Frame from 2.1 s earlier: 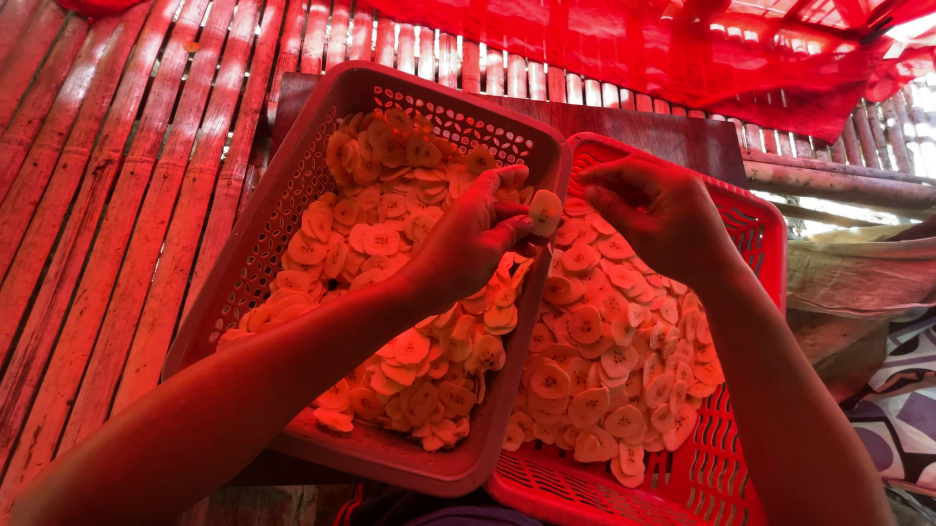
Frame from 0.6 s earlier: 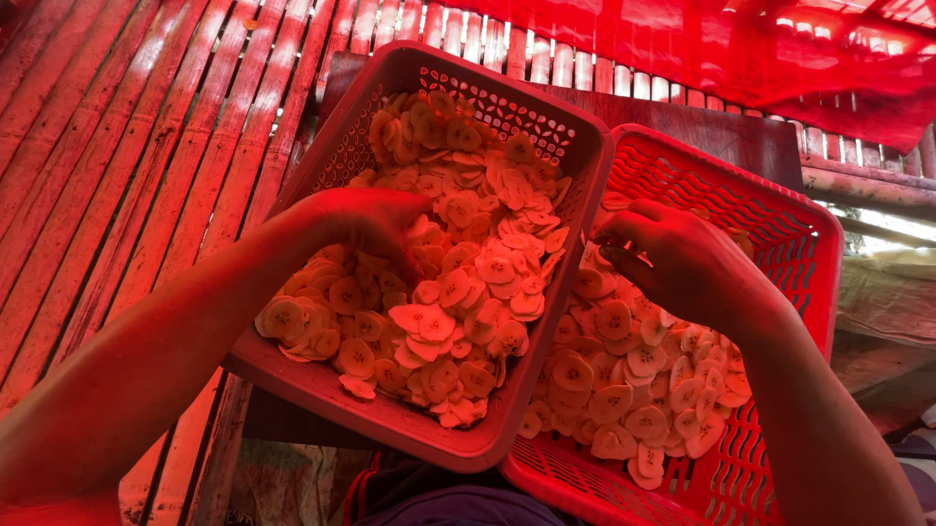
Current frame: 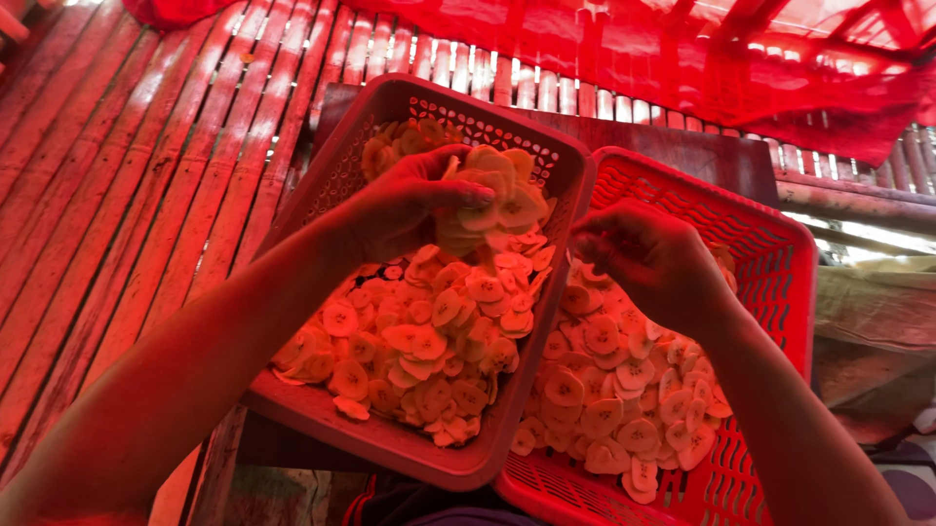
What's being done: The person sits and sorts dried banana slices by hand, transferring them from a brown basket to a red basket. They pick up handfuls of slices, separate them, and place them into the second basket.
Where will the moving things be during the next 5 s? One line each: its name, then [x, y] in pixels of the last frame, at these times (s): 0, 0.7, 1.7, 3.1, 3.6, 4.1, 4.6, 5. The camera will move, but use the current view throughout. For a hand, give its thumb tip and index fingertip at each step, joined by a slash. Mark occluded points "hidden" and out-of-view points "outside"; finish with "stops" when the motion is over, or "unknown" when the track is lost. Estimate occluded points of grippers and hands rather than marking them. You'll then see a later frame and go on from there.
handful of banana slices: [490, 200] [520, 208] [526, 203] [521, 213] stops
banana slice: hidden hidden hidden hidden hidden [557, 227] [567, 231] [583, 225]
left hand: [479, 191]/[498, 168] [516, 197]/[533, 178] [510, 196]/[530, 181] [530, 212]/[533, 187] [521, 190]/[533, 198] [519, 197]/[529, 199] [527, 200]/[538, 200] [518, 195]/[530, 194]
right hand: [588, 245]/[580, 233] [556, 234]/[562, 206] [633, 231]/[642, 218] [592, 229]/[589, 220] [545, 246]/[561, 205] [656, 253]/[651, 246] [555, 267]/[580, 231] [605, 232]/[594, 224]

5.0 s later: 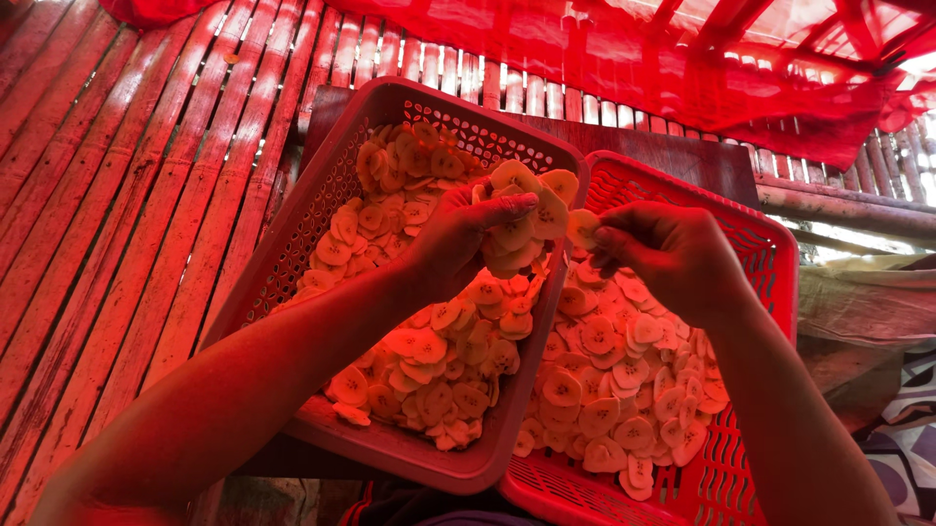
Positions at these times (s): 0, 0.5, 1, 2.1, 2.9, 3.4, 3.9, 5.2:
handful of banana slices: [522, 215] [533, 230] [517, 211] [523, 231] [529, 247] [529, 256] [533, 250] [540, 241]
banana slice: hidden [574, 210] [629, 236] hidden hidden hidden hidden hidden
left hand: [523, 199]/[534, 198] [534, 219]/[551, 209] [521, 194]/[537, 189] [528, 212]/[547, 217] [525, 188]/[552, 226] [526, 193]/[557, 233] [530, 204]/[554, 229] [541, 238]/[561, 218]
right hand: [605, 235]/[594, 227] [659, 267]/[656, 253] [650, 235]/[634, 229] [668, 261]/[654, 247] [679, 286]/[670, 275] [565, 275]/[544, 252] [666, 286]/[665, 283] [588, 249]/[588, 234]

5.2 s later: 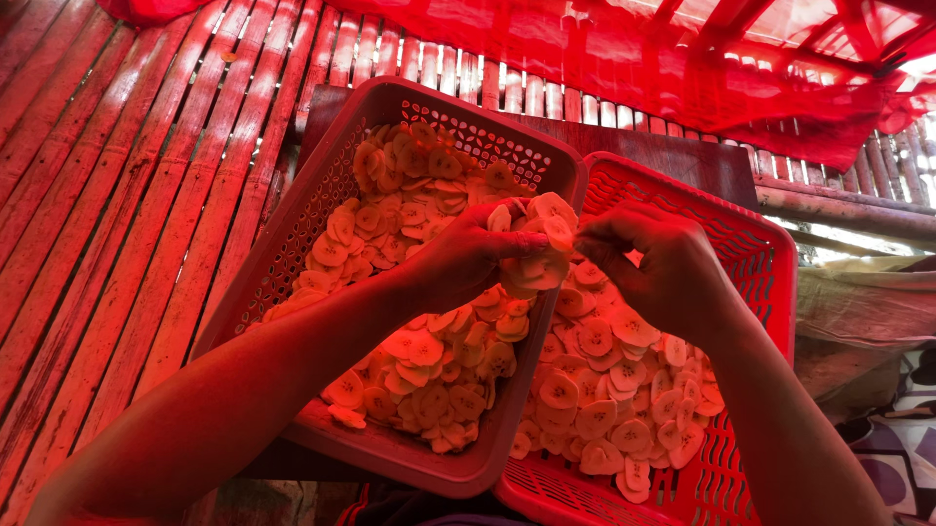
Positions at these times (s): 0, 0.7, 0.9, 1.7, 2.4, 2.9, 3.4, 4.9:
handful of banana slices: [535, 241] [534, 240] [537, 238] [541, 248] [535, 245] [540, 264] [535, 276] [540, 274]
left hand: [537, 239]/[557, 218] [530, 237]/[548, 211] [532, 239]/[550, 211] [536, 245]/[556, 219] [534, 246]/[552, 219] [543, 266]/[561, 238] [541, 278]/[571, 250] [544, 278]/[575, 244]
right hand: [584, 250]/[584, 234] [692, 275]/[704, 267] [711, 269]/[722, 263] [711, 239]/[708, 215] [695, 245]/[697, 232] [588, 247]/[584, 208] [575, 263]/[569, 237] [603, 261]/[598, 241]

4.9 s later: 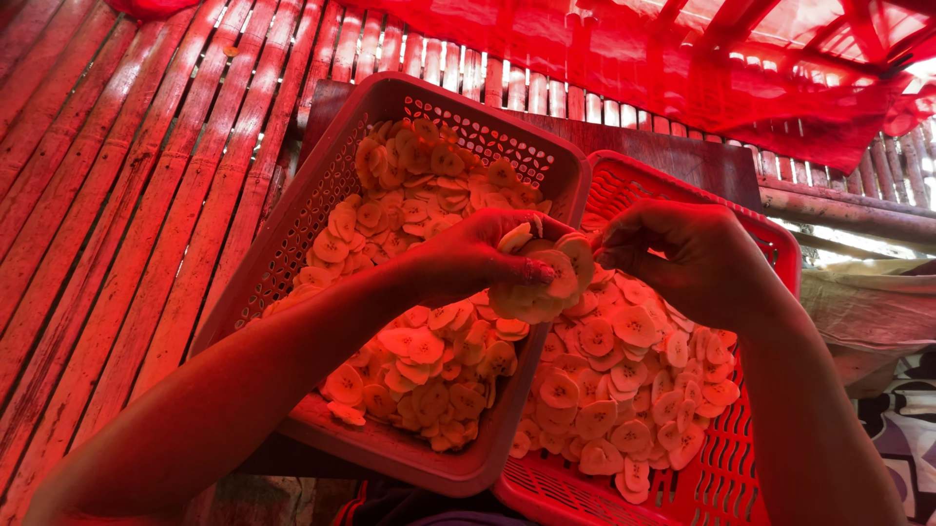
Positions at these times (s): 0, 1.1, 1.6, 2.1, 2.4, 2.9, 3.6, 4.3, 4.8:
handful of banana slices: [541, 273] [526, 251] [507, 235] [507, 227] [513, 228] [529, 255] [533, 264] [524, 291] [519, 263]
banana slice: hidden hidden [549, 274] [548, 274] [651, 257] hidden hidden hidden hidden
banana slice: hidden hidden hidden hidden [479, 202] [498, 218] [504, 227] [510, 234] [553, 208]
left hand: [545, 277]/[577, 243] [531, 249]/[559, 210] [519, 213]/[537, 210] [503, 192]/[521, 194] [495, 165]/[526, 189] [478, 149]/[543, 209] [501, 160]/[554, 216] [495, 161]/[567, 209] [533, 215]/[550, 226]
right hand: [605, 260]/[600, 241] [642, 248]/[639, 227] [676, 261]/[689, 252] [572, 293]/[534, 271] [668, 263]/[679, 247] [625, 232]/[635, 204] [614, 213]/[612, 198] [521, 252]/[511, 204] [585, 217]/[576, 174]

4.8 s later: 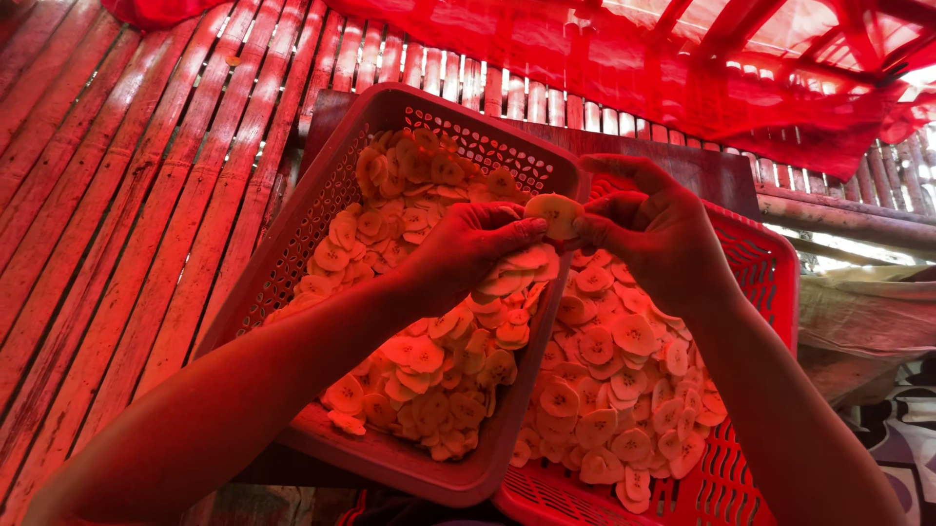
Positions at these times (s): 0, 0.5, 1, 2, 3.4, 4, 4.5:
handful of banana slices: [521, 270] [517, 278] [519, 291] [543, 246] [542, 261] [538, 225] [540, 273]
banana slice: [554, 216] [554, 225] [576, 246] hidden hidden hidden hidden
left hand: [535, 224]/[551, 234] [539, 237]/[554, 234] [548, 255]/[561, 258] [520, 262]/[538, 197] [539, 267]/[540, 206] [514, 215]/[534, 177] [551, 250]/[561, 250]
right hand: [586, 225]/[577, 183] [572, 238]/[565, 211] [651, 277]/[635, 250] [592, 262]/[581, 228] [623, 248]/[618, 229] [556, 276]/[564, 266] [592, 284]/[586, 272]

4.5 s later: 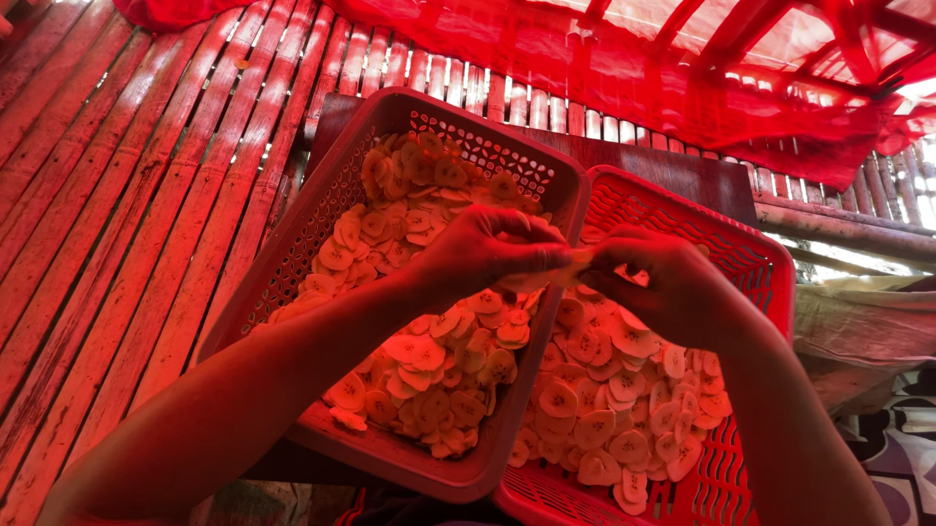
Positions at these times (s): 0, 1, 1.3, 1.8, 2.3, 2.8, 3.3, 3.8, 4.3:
handful of banana slices: [541, 273] [536, 240] [547, 246] [550, 274] [545, 272] [540, 267] [537, 265] stops
stuck-together banana slices: hidden hidden hidden hidden hidden [603, 253] [577, 240] [574, 249] [571, 237]
left hand: [553, 251]/[563, 251] [524, 228]/[533, 187] [529, 272]/[535, 187] [537, 276]/[544, 201] [547, 271]/[547, 207] [549, 253]/[562, 256] [552, 248]/[566, 248] [546, 238]/[561, 248] [547, 241]/[562, 246]
right hand: [592, 285]/[587, 274] [652, 268]/[663, 256] [585, 265]/[584, 227] [575, 281]/[552, 232] [588, 280]/[589, 258] [636, 252]/[628, 240] [607, 253]/[600, 235] [590, 262]/[592, 238] [593, 264]/[588, 244]

